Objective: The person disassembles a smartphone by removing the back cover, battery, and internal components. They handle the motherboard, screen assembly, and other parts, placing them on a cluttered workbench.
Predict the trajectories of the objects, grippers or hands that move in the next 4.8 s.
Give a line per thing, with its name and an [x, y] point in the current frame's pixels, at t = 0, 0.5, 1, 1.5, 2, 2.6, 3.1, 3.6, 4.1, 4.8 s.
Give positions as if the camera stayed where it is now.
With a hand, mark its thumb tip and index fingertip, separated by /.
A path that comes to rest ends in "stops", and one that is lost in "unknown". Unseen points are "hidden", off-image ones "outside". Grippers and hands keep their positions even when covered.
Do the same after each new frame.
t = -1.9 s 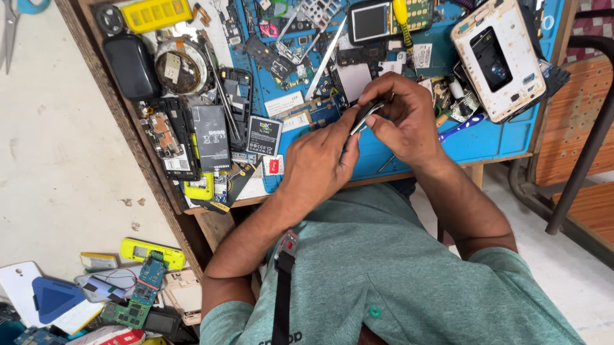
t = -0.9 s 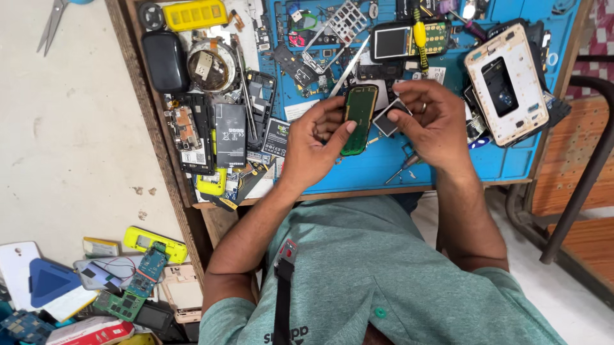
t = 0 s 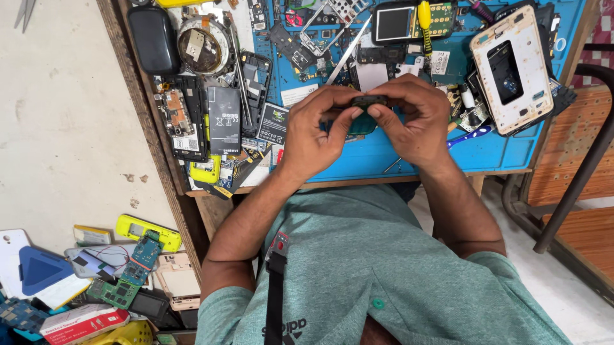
green phone circuit board: [363, 117] [364, 114] [366, 108] [364, 113] [363, 107] [371, 75] [380, 99] [377, 95] [400, 102] [428, 93]
black phone housing: hidden hidden hidden hidden hidden hidden [367, 85] [361, 89] [357, 96] [385, 84]
left hand: [355, 110]/[358, 97] [352, 111]/[351, 87] [352, 105]/[355, 79] [346, 102]/[354, 81] [349, 102]/[351, 75] [352, 98]/[343, 83] [359, 107]/[351, 94] [354, 97]/[347, 57] [350, 93]/[348, 61] [371, 79]/[377, 28]
right hand: [369, 107]/[373, 91] [374, 96]/[379, 81] [379, 94]/[374, 73] [381, 99]/[368, 79] [371, 98]/[381, 61] [366, 103]/[388, 73] [387, 94]/[390, 90] [392, 89]/[394, 78] [378, 115]/[402, 71] [406, 112]/[428, 62]

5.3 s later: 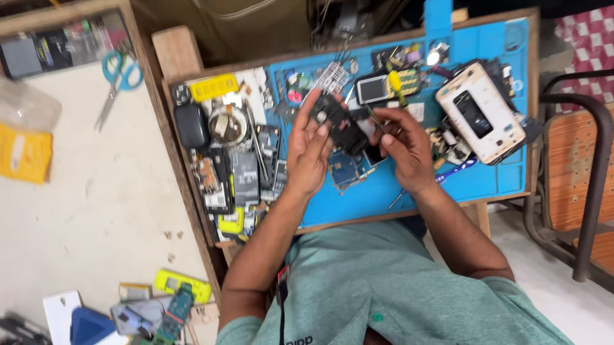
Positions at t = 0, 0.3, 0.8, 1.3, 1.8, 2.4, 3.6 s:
green phone circuit board: [377, 128] [352, 124] [348, 126] [347, 125] [338, 127] [333, 132] [342, 130]
black phone housing: [341, 124] [329, 116] [337, 120] stops
left hand: [326, 128]/[315, 93] [326, 125]/[316, 88] [333, 131]/[327, 98] [332, 129]/[329, 98] [329, 124]/[328, 100] [326, 124]/[324, 101] [337, 128]/[330, 105]
right hand: [384, 137]/[378, 115] [349, 143]/[357, 114] [342, 145]/[355, 110] [341, 146]/[351, 111] [336, 149]/[344, 115] [361, 146]/[361, 134] [364, 138]/[364, 122]

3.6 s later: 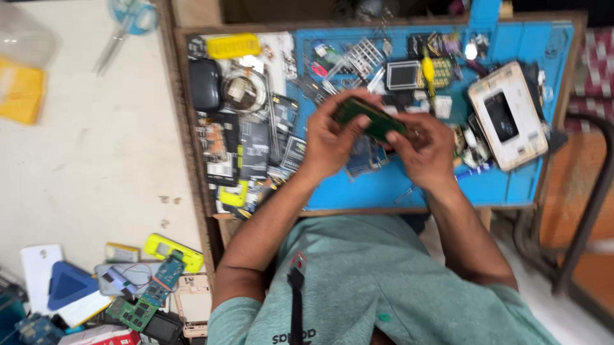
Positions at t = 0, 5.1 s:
green phone circuit board: [371, 121] [378, 159]
left hand: [369, 118]/[365, 93] [388, 149]/[391, 127]

